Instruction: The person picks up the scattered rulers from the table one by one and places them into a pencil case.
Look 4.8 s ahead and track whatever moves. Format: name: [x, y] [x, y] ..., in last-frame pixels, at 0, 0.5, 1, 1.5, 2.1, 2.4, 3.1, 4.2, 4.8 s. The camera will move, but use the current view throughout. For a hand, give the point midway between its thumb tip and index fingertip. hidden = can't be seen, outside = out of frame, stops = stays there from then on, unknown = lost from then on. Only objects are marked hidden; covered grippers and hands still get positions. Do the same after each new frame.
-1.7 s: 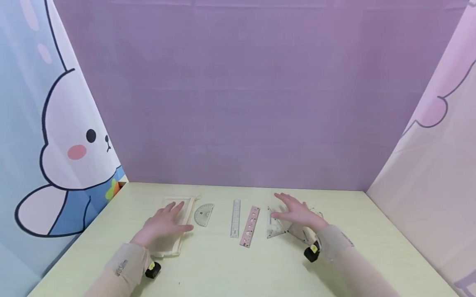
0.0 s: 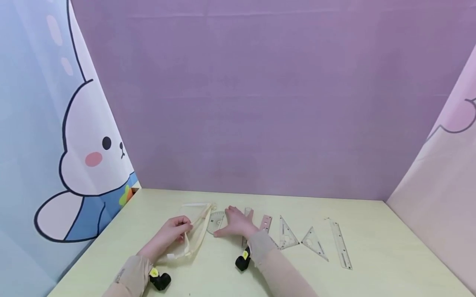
clear semicircular protractor: [216, 222] [218, 223] [223, 225] [227, 228] [226, 228] [225, 230] [226, 226] [223, 228] [222, 230]
right hand: [217, 223] [222, 224] [226, 227] [230, 226] [229, 227] [229, 227] [228, 227] [225, 230] [224, 233]

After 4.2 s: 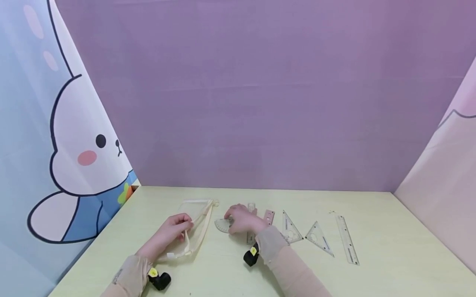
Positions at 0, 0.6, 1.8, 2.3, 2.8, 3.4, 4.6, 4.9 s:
clear semicircular protractor: [224, 225] [222, 227] [230, 225] [239, 212] [242, 208] [240, 205] [231, 207] [228, 208]
right hand: [226, 227] [225, 230] [229, 220] [237, 210] [243, 203] [242, 199] [233, 202] [230, 203]

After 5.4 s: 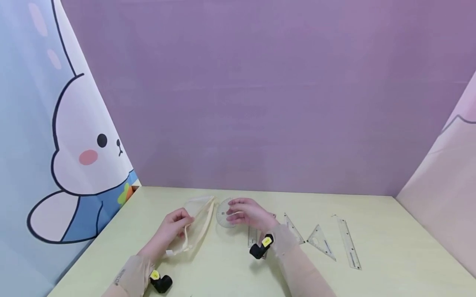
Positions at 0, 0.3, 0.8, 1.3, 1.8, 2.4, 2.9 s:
clear semicircular protractor: [225, 213] [223, 214] [216, 218] [210, 222] [209, 224] [207, 224] [204, 225]
right hand: [227, 206] [225, 208] [218, 213] [214, 216] stops

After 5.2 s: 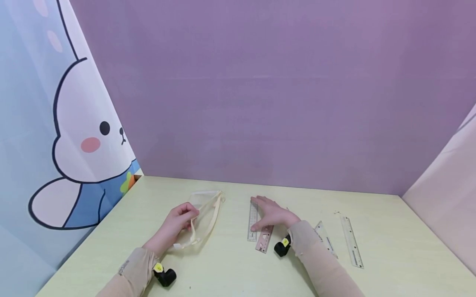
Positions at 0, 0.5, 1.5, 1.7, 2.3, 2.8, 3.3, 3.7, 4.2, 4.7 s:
short clear straight ruler: [253, 220] [252, 220] [252, 220] [252, 220] [252, 220] [252, 223] [253, 219] [253, 212] [255, 208] [255, 202]
right hand: [250, 213] [249, 212] [248, 209] [249, 207] [252, 210] [252, 212] [252, 204] [254, 193] [253, 194] [255, 189]

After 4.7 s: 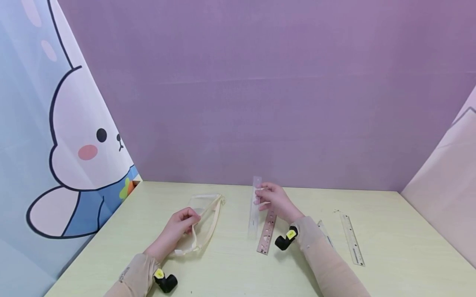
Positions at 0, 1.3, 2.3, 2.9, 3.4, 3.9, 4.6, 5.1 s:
short clear straight ruler: [255, 204] [254, 201] [251, 202] [250, 207] [247, 209] [241, 213] [229, 216] [217, 217]
right hand: [254, 190] [253, 189] [250, 192] [246, 195] [242, 198] [237, 204] [227, 209] [217, 210]

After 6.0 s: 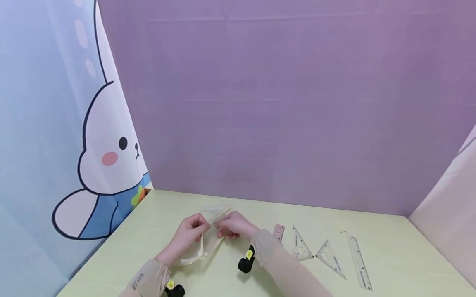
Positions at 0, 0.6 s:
right hand: [214, 228] [242, 217]

